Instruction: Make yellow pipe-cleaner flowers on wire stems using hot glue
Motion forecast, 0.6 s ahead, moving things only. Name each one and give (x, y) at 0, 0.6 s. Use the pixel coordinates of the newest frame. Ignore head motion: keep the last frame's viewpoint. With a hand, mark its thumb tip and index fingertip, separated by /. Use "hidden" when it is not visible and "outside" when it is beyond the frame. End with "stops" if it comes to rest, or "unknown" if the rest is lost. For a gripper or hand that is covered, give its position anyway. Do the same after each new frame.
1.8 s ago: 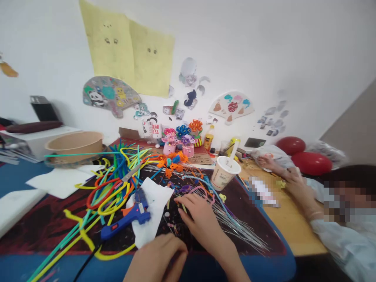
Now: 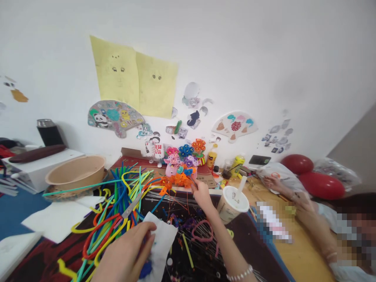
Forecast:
bunch of orange pipe-cleaner flowers: (176, 182) (197, 175)
left hand: (151, 237)/(156, 236) (185, 195)/(183, 191)
right hand: (188, 183)/(189, 180) (194, 185)/(192, 194)

